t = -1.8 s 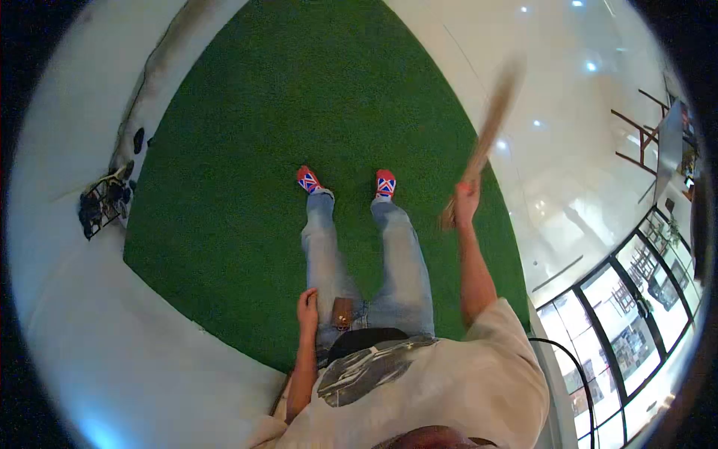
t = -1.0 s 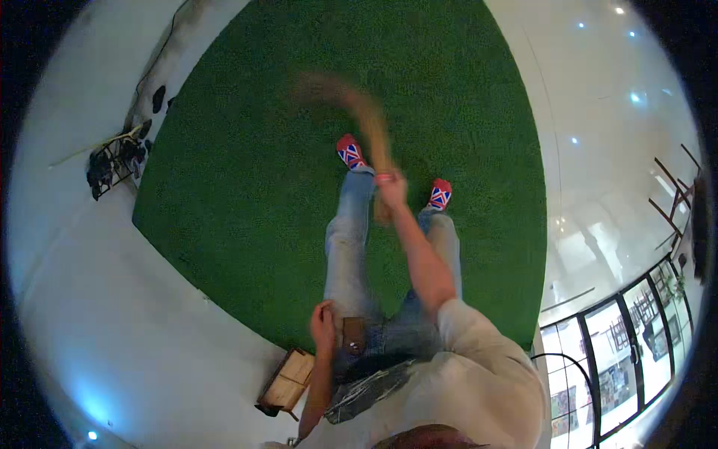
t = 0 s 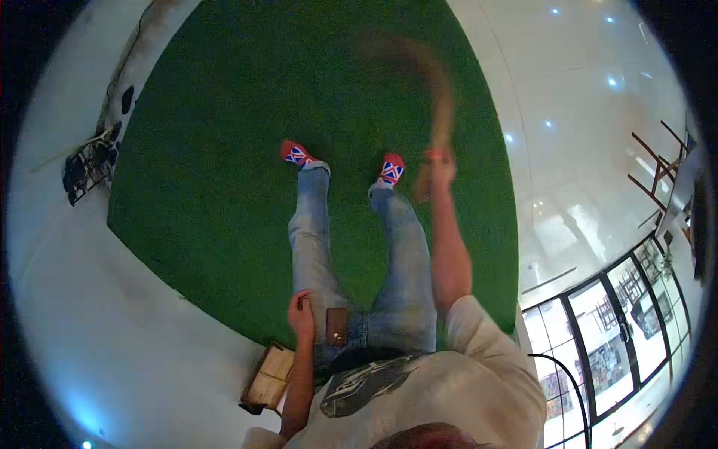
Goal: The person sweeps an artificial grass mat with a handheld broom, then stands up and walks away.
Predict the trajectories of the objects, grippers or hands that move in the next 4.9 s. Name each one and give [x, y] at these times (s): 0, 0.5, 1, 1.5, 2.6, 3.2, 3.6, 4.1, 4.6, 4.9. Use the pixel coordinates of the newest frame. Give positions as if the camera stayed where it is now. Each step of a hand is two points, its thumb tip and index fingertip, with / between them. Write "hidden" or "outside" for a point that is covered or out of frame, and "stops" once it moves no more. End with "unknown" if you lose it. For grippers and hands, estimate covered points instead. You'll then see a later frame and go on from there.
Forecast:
brown stick broom with red band: [442, 101] [289, 179] [471, 83] [237, 189] [194, 192] [384, 39] [198, 160] [405, 24] [208, 105] [205, 91]
left hand: [305, 299]/[307, 295] [309, 297]/[310, 293] [301, 296]/[302, 294] [274, 285]/[278, 281] [239, 269]/[245, 266] [242, 268]/[247, 265] [239, 268]/[244, 265] [237, 265]/[241, 260] [232, 260]/[236, 257] [238, 254]/[241, 249]
right hand: [433, 152]/[438, 145] [325, 228]/[325, 207] [464, 127]/[472, 119] [260, 229]/[261, 208] [214, 216]/[215, 198] [333, 59]/[364, 59] [220, 197]/[223, 177] [367, 33]/[386, 30] [227, 150]/[231, 136] [216, 129]/[222, 122]

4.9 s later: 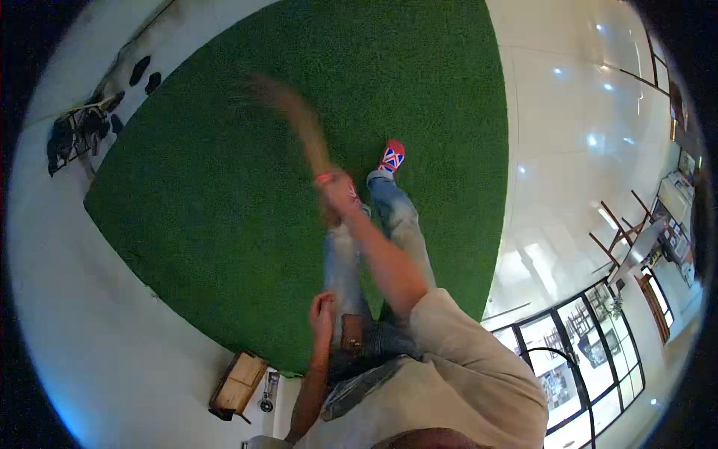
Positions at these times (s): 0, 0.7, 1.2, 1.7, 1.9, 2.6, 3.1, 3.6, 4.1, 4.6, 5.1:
brown stick broom with red band: [309, 132] [318, 141] [380, 87] [470, 125] [447, 116] [501, 124] [350, 143] [526, 141] [380, 137] [523, 135] [250, 156]
left hand: [327, 300]/[329, 296] [341, 291]/[344, 287] [343, 292]/[347, 288] [335, 294]/[338, 290] [340, 292]/[343, 288] [330, 266]/[332, 265] [338, 271]/[342, 270] [332, 278]/[335, 276] [328, 271]/[330, 270] [318, 268]/[322, 267] [289, 259]/[293, 258]
right hand: [319, 180]/[322, 172] [348, 207]/[350, 194] [350, 164]/[369, 146] [419, 162]/[437, 159] [426, 187]/[442, 171] [487, 135]/[489, 132] [385, 197]/[382, 179] [487, 147]/[497, 149] [404, 183]/[403, 165] [498, 137]/[504, 141] [271, 176]/[272, 162]

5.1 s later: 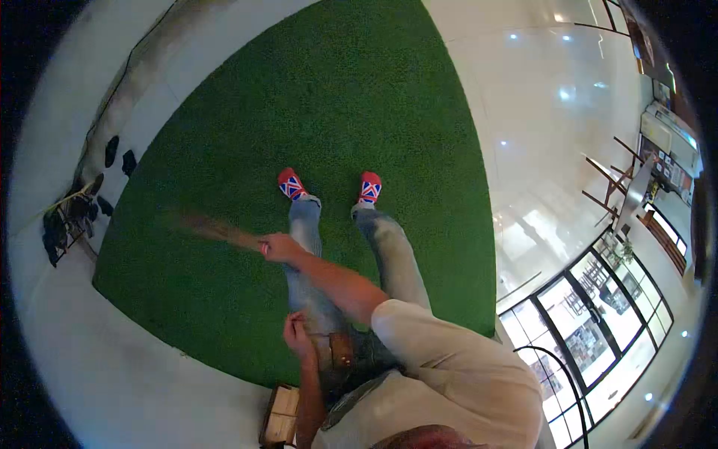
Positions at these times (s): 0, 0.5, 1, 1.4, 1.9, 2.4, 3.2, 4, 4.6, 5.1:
brown stick broom with red band: [239, 238] [470, 117] [181, 217] [281, 118] [185, 222] [406, 97] [264, 118] [350, 88] [513, 71] [310, 118]
left hand: [297, 318]/[301, 315] [270, 314]/[274, 310] [260, 316]/[264, 311] [252, 314]/[255, 310] [252, 307]/[256, 303] [234, 293]/[239, 289] [275, 273]/[279, 270] [329, 236]/[334, 232] [325, 225]/[334, 220] [321, 245]/[327, 238]
right hand: [262, 252]/[260, 238] [436, 114]/[441, 111] [217, 255]/[218, 240] [260, 167]/[278, 157] [222, 254]/[221, 240] [385, 106]/[392, 106] [280, 166]/[280, 163] [403, 137]/[392, 121] [474, 81]/[495, 88] [395, 140]/[379, 127]

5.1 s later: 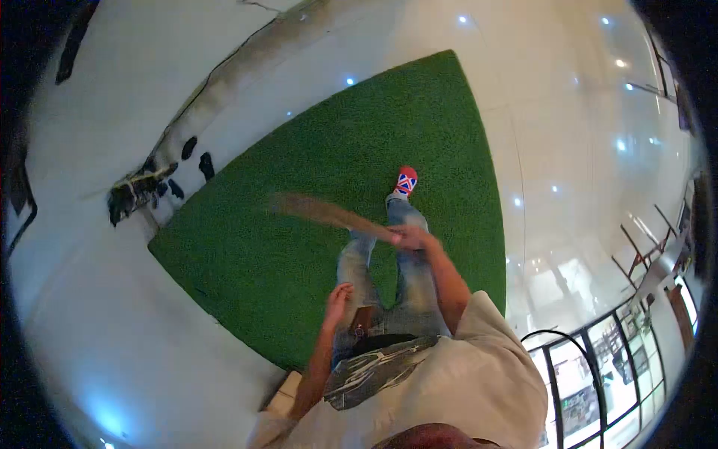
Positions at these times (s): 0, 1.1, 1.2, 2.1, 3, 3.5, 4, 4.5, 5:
brown stick broom with red band: [348, 220] [186, 221] [178, 223] [191, 179] [171, 199] [250, 124] [180, 187] [293, 93] [331, 63]
left hand: [343, 289]/[348, 285] [218, 281]/[222, 277] [220, 279]/[225, 276] [206, 275]/[209, 271] [218, 270]/[219, 265] [199, 257]/[199, 252] [202, 261]/[204, 256] [205, 257]/[208, 254] [256, 262]/[258, 258]
right hand: [394, 244]/[390, 230] [191, 236]/[197, 237] [181, 225]/[182, 229] [191, 187]/[195, 186] [173, 202]/[177, 204] [246, 126]/[252, 128] [180, 194]/[189, 190] [294, 98]/[300, 101] [347, 60]/[358, 58]

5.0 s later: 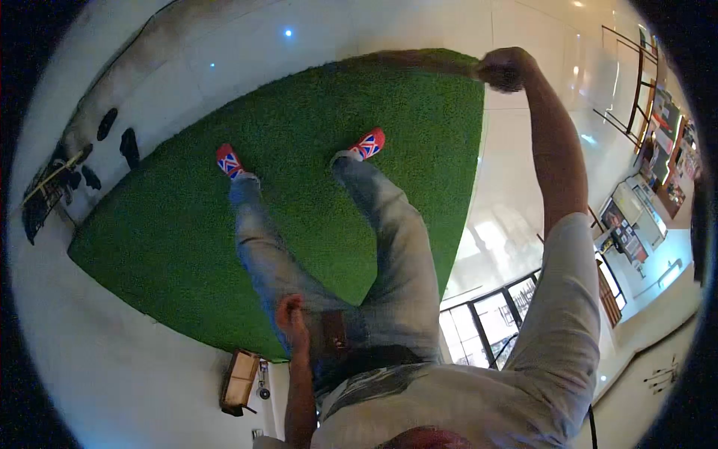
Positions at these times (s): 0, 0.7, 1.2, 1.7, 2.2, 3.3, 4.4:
brown stick broom with red band: [443, 63] [550, 141] [557, 216] [577, 158] [580, 181] [531, 245] [504, 283]
left hand: [294, 305]/[291, 297] [329, 287]/[327, 278] [417, 202]/[410, 195] [540, 129]/[524, 124] [568, 132]/[549, 126] [549, 234]/[536, 224] [525, 265]/[518, 257]
right hand: [474, 76]/[487, 83] [541, 145]/[544, 155] [558, 244]/[550, 235] [578, 175]/[570, 172] [583, 187]/[574, 188] [529, 247]/[527, 254] [501, 290]/[498, 294]

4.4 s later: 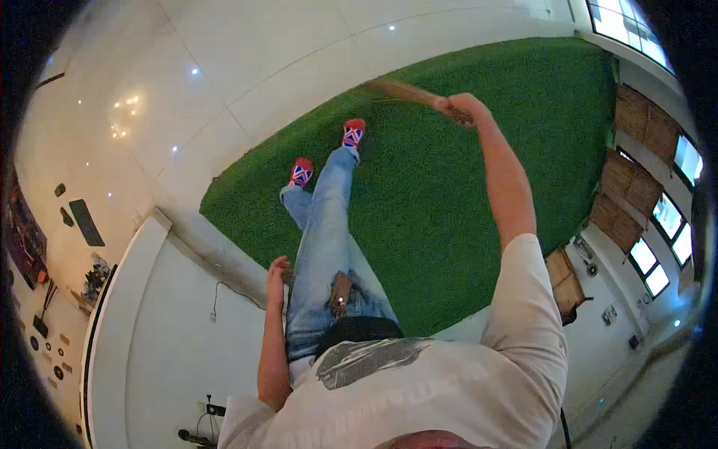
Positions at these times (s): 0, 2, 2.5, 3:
brown stick broom with red band: [422, 98] [459, 85] [525, 67] [555, 59]
right hand: [441, 101]/[450, 111] [476, 88]/[482, 95] [531, 67]/[535, 76] [552, 60]/[558, 67]

